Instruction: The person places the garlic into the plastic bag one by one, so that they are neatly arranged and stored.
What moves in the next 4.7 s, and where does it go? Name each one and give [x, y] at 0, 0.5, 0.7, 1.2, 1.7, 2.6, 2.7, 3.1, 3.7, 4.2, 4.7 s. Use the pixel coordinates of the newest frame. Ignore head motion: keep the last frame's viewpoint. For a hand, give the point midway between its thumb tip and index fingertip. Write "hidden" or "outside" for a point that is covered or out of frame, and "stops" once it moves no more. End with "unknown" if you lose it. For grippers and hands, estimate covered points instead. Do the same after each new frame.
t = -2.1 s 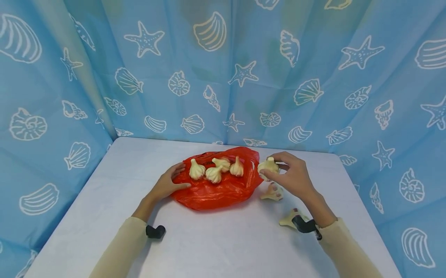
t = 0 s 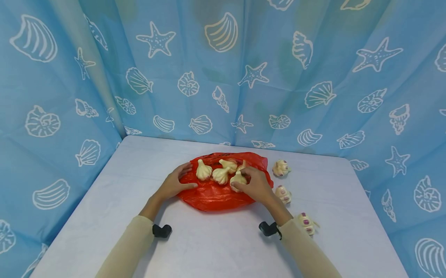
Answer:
white garlic bulb: [238, 181] [242, 183] [243, 183] [246, 183] [246, 183] [247, 185] [247, 185] [246, 184] [242, 186] stops
right hand: [238, 176] [241, 179] [242, 179] [244, 179] [246, 179] [246, 183] [246, 183] [243, 181] [237, 177] [230, 168] [227, 168]

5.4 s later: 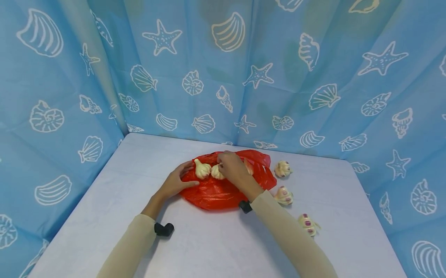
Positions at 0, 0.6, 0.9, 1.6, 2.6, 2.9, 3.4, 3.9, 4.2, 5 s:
right hand: [223, 165] [225, 163] [229, 158] [225, 161] [237, 163] [232, 161] [224, 173] [222, 165] [223, 165] [218, 160]

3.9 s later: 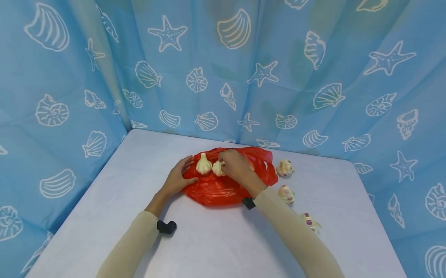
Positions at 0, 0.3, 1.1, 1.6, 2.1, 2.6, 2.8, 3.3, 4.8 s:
white garlic bulb: [219, 168] [218, 167] [218, 164] [225, 172] [225, 171] [223, 170] [222, 167] [216, 162] [216, 160]
right hand: [225, 163] [226, 163] [221, 158] [230, 168] [235, 173] [234, 173] [231, 170] [223, 159] [221, 156]

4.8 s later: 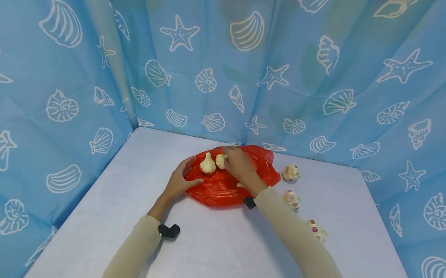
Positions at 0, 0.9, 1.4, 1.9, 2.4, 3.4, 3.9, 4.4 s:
white garlic bulb: [291, 174] [291, 174] [291, 174] [291, 174] [291, 174] [295, 178] stops
right hand: [227, 158] [226, 151] [234, 145] [262, 136] [286, 153] [292, 171] [295, 172] unknown

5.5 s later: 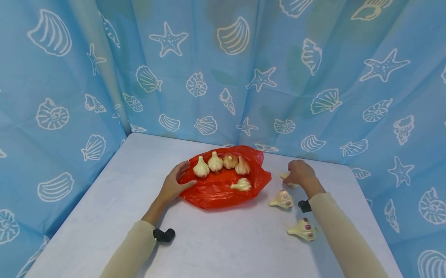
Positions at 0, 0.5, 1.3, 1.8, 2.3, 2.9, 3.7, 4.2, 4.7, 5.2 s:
white garlic bulb: [290, 178] [289, 180] [291, 163] [288, 154] [278, 149] [255, 152] [223, 168] [221, 173] [220, 176] [226, 179]
right hand: [287, 176] [286, 178] [287, 162] [283, 152] [272, 148] [250, 151] [220, 166] [219, 171] [219, 173] [225, 176]

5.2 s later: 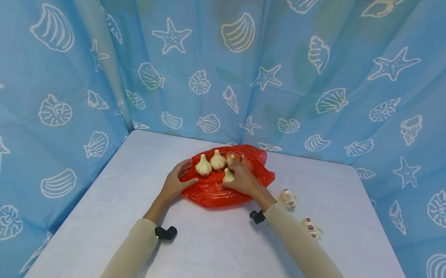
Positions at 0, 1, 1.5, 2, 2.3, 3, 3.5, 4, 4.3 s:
right hand: [228, 175] [231, 174] [231, 174] [232, 177] [232, 178] [239, 178] [245, 183] [247, 183] [248, 181]

